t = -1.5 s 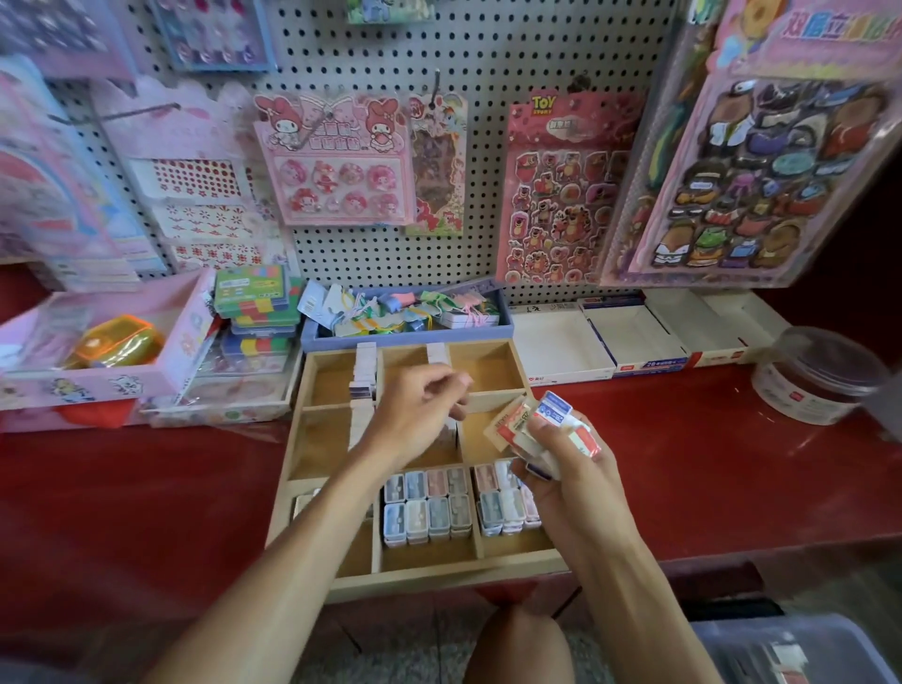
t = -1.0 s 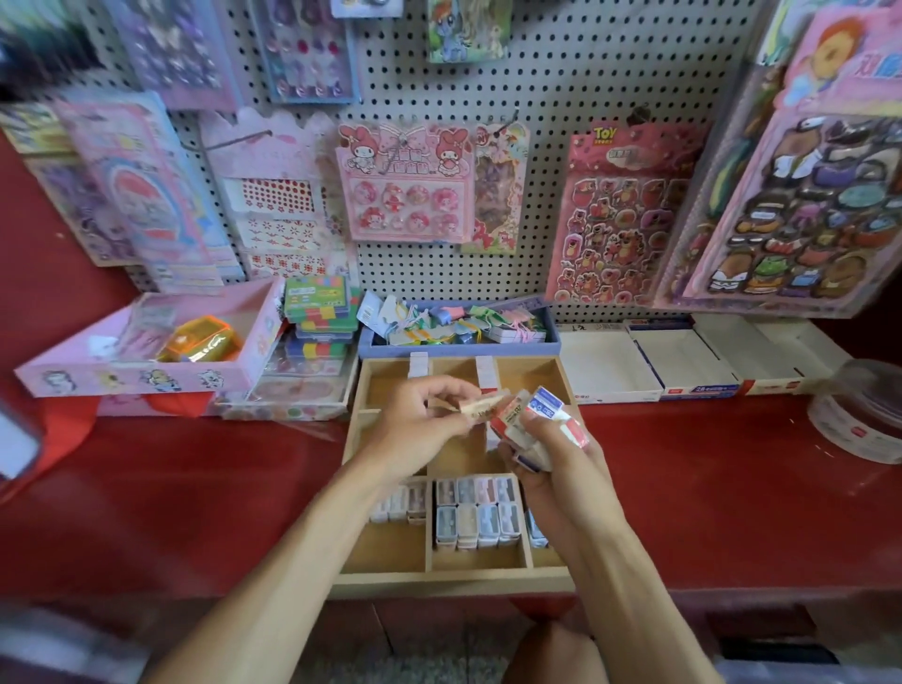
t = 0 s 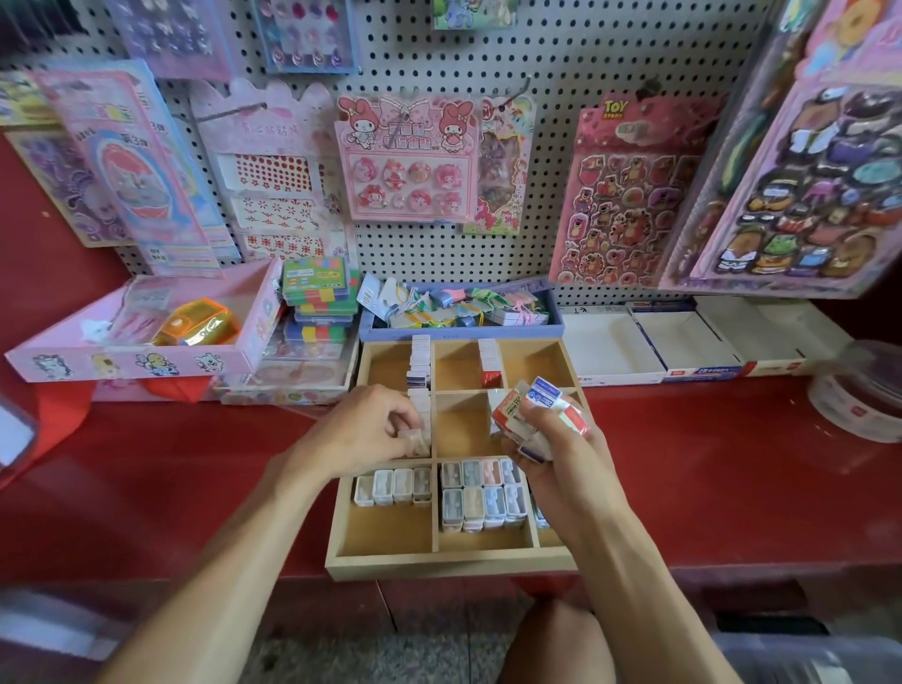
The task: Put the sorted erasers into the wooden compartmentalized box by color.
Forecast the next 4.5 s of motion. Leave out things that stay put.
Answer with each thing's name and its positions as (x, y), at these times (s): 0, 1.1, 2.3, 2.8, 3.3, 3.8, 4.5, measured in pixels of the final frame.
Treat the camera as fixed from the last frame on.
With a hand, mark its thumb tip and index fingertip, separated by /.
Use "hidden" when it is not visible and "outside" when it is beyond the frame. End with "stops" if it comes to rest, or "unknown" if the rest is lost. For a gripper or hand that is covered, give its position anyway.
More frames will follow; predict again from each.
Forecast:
first handful of assorted erasers: (541, 420) (582, 435) (578, 427) (565, 431) (563, 434) (552, 437) (586, 437)
red and white eraser: (509, 410) (487, 369) hidden (496, 378) (496, 378) (496, 378) hidden
blue and white eraser: (541, 396) (571, 410) (493, 361) (397, 371) (416, 374) (420, 379) hidden
red sleeved eraser: hidden hidden (552, 418) (541, 420) (537, 424) (525, 428) (489, 368)
left hand: (415, 442)/(422, 436) (480, 365)/(480, 352) (489, 354)/(494, 345) (391, 366)/(397, 360) (410, 375)/(415, 365) (413, 375)/(418, 367) (483, 366)/(493, 354)
right hand: (518, 407)/(522, 392) (555, 417)/(559, 408) (550, 412)/(554, 386) (540, 422)/(536, 403) (538, 425)/(533, 406) (528, 431)/(521, 410) (556, 425)/(550, 404)

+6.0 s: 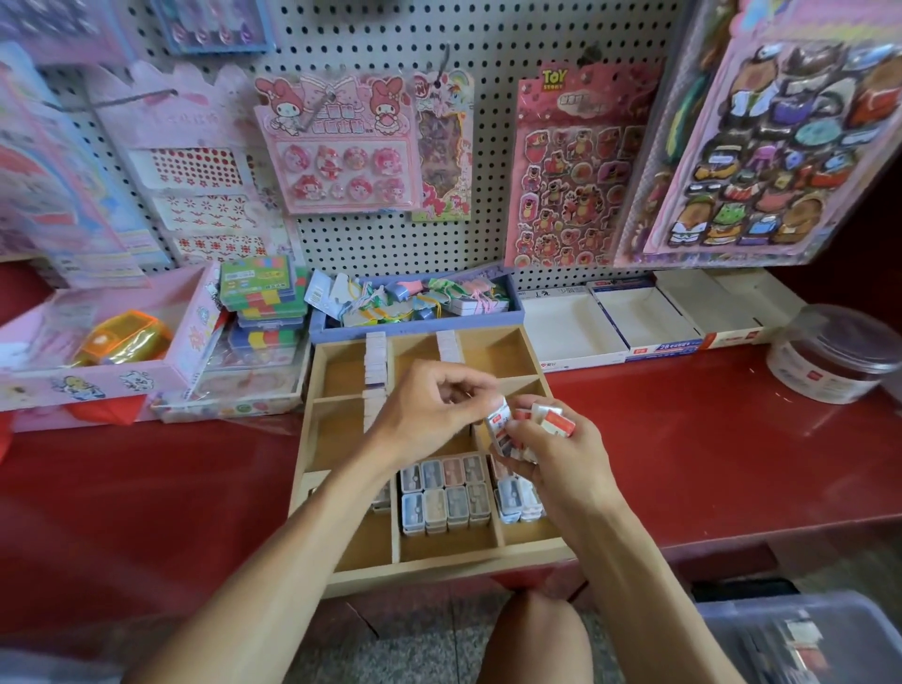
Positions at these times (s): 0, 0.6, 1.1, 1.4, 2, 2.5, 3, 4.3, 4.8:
first handful of assorted erasers: (536, 430) (489, 388) (485, 390) (487, 394) (500, 429) (535, 410) (531, 400) hidden hidden
blue and white eraser: (499, 422) (349, 341) (355, 337) (355, 341) stops
red sleeved eraser: hidden hidden (457, 380) (454, 377) (451, 411) (426, 347) (427, 337) (414, 348) (414, 348)
beige sleeved eraser: hidden hidden hidden hidden hidden hidden (518, 397) (329, 424) (354, 397)
red and white eraser: hidden hidden hidden hidden hidden (539, 409) (540, 399) (469, 427) (447, 428)
left hand: (501, 397)/(504, 387) (342, 334)/(353, 320) (350, 342)/(357, 333) (347, 334)/(347, 321) (437, 416)/(437, 395) (417, 340)/(426, 325) (424, 335)/(428, 331) (325, 429)/(330, 421) (351, 402)/(355, 393)
right hand: (507, 426)/(508, 404) (467, 369)/(470, 371) (461, 374)/(453, 381) (458, 380)/(454, 388) (467, 409)/(458, 418) (522, 413)/(514, 395) (527, 401)/(516, 388) (463, 431)/(479, 437) (447, 443)/(459, 450)

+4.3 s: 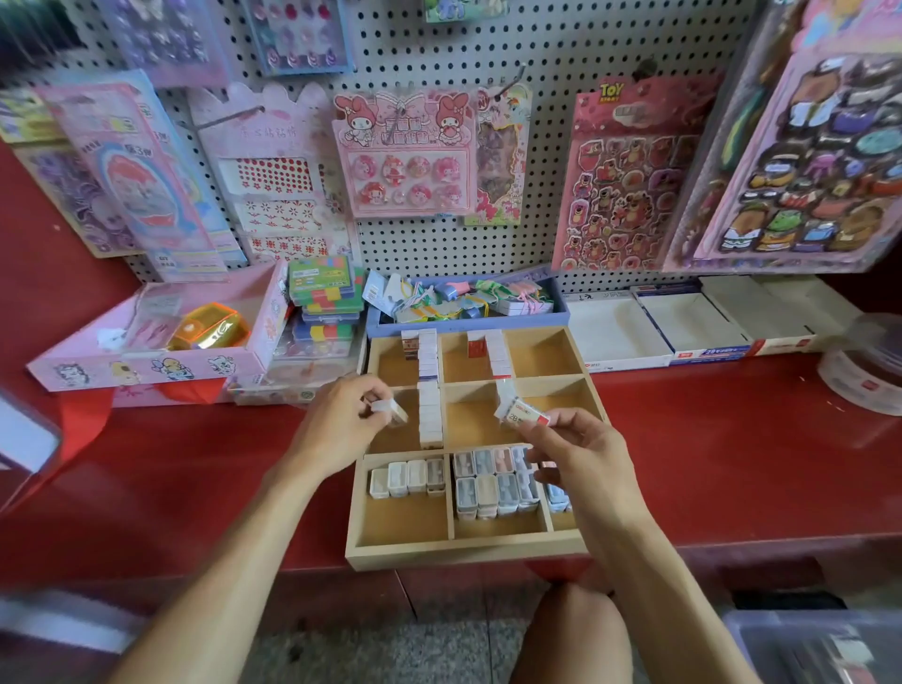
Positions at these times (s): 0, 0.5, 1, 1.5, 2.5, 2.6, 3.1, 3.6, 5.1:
beige sleeved eraser: (390, 410) (410, 387) hidden hidden hidden hidden hidden hidden hidden
red and white eraser: (526, 416) (504, 417) (502, 399) (474, 329) hidden hidden hidden hidden hidden
left hand: (386, 415)/(392, 408) (407, 392)/(411, 384) (490, 385)/(495, 371) (474, 334)/(483, 322) (528, 331)/(528, 328) (574, 356)/(580, 364) (819, 613)/(851, 640) outside outside
right hand: (520, 419)/(535, 426) (504, 430)/(515, 437) (496, 419)/(504, 421) (619, 404)/(614, 395) (733, 434)/(723, 426) (763, 455)/(751, 447) outside outside outside

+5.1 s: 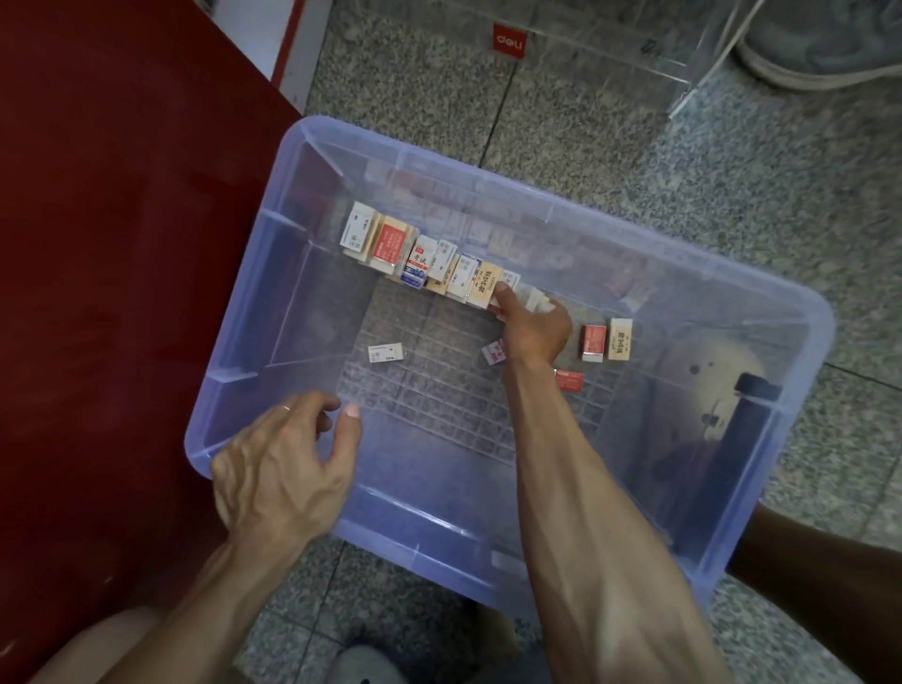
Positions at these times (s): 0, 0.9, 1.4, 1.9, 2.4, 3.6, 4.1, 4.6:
second handful of assorted erasers: (517, 293) (512, 288) (506, 338) (426, 568) hidden hidden hidden hidden
beige sleeved eraser: (485, 283) (486, 282) (479, 334) outside hidden hidden hidden hidden
left hand: (349, 407)/(340, 415) (350, 410)/(339, 419) (345, 399)/(336, 402) (66, 580)/(97, 587) unknown
right hand: (497, 286)/(528, 299) (483, 290)/(509, 283) (474, 342)/(497, 323) (321, 632)/(379, 525) unknown

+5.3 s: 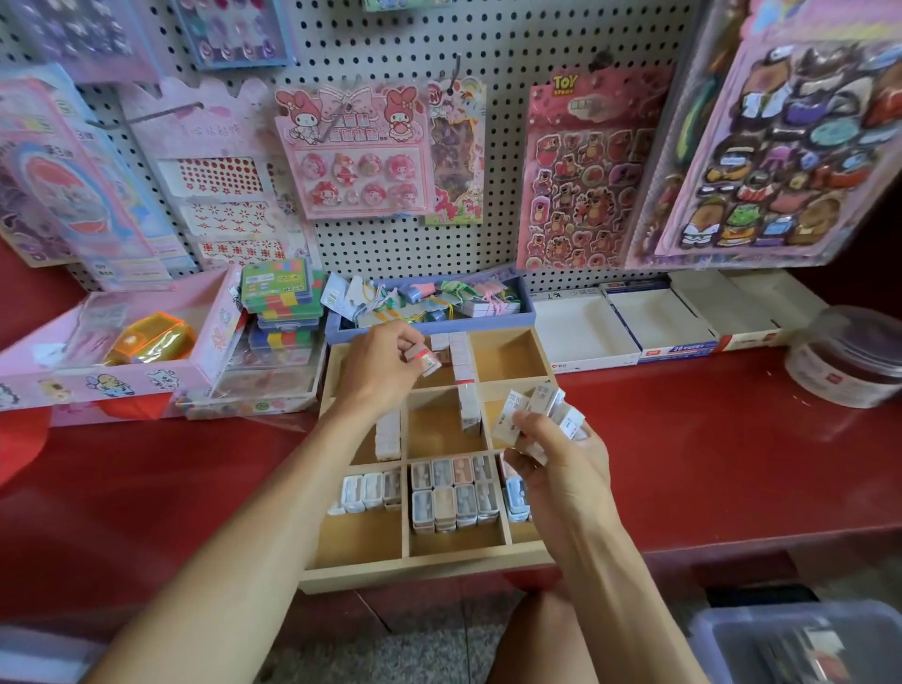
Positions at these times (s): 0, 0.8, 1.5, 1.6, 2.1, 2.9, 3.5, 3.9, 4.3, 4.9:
second handful of assorted erasers: (543, 420) (562, 429) (575, 463) (574, 469) (572, 469) (577, 483) (586, 486) (570, 471) (562, 456) (544, 439)
red and white eraser: (424, 360) (443, 344) (444, 351) (444, 351) (444, 351) (444, 351) (444, 351) (444, 351) (444, 351) hidden
white sleeved eraser: (512, 416) (530, 425) (451, 411) (458, 422) (473, 423) hidden hidden hidden hidden hidden
white sleeved eraser: hidden (562, 413) (562, 448) (561, 453) (560, 452) (476, 425) (477, 440) stops
red and white eraser: hidden hidden hidden hidden hidden (577, 490) (576, 488) (552, 471) (531, 427) (437, 352)
beige sleeved eraser: hidden hidden hidden hidden hidden hidden hidden hidden (540, 461) (528, 439)
left hand: (419, 359)/(424, 347) (444, 343)/(448, 336) (452, 423)/(459, 406) (459, 434)/(464, 416) (473, 440)/(475, 415) (477, 418)/(476, 406) (482, 433)/(482, 426) (515, 433)/(519, 415) (527, 433)/(537, 408) (425, 353)/(439, 340)
right hand: (511, 420)/(519, 403) (534, 428)/(536, 406) (532, 467)/(543, 450) (532, 469)/(542, 455) (533, 471)/(548, 444) (554, 465)/(549, 450) (554, 467)/(554, 447) (538, 448)/(548, 444) (532, 430)/(543, 426) (517, 426)/(524, 418)

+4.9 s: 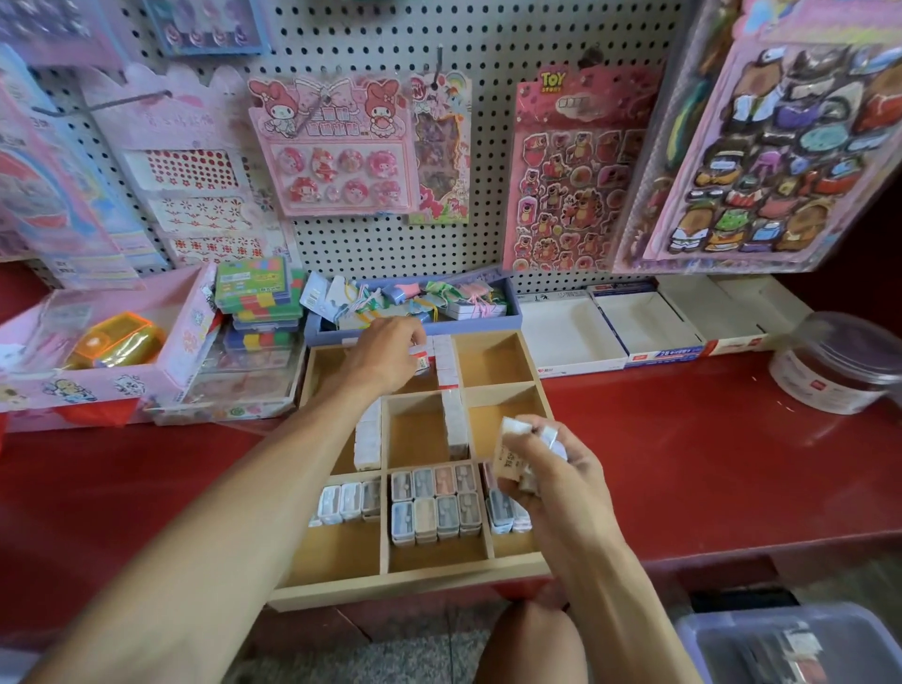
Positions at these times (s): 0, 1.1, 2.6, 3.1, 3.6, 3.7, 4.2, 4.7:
second handful of assorted erasers: (528, 450) (513, 452) (474, 477) (489, 459) (485, 471) (485, 472) (464, 476) (450, 464)
beige sleeved eraser: (512, 450) (473, 441) hidden hidden hidden hidden hidden hidden
beige sleeved eraser: hidden hidden (440, 474) (320, 432) (320, 435) (318, 434) (344, 428) (344, 429)
left hand: (407, 357)/(422, 344) (480, 455)/(497, 416) (391, 405)/(394, 408) (314, 419)/(321, 408) (320, 432)/(323, 426) (315, 435)/(321, 426) (344, 438)/(344, 424) (342, 437)/(340, 428)
right hand: (501, 437)/(507, 428) (479, 421)/(477, 420) (425, 475)/(439, 452) (454, 437)/(454, 438) (476, 441)/(465, 468) (477, 445)/(461, 466) (467, 456)/(453, 469) (453, 446)/(448, 461)

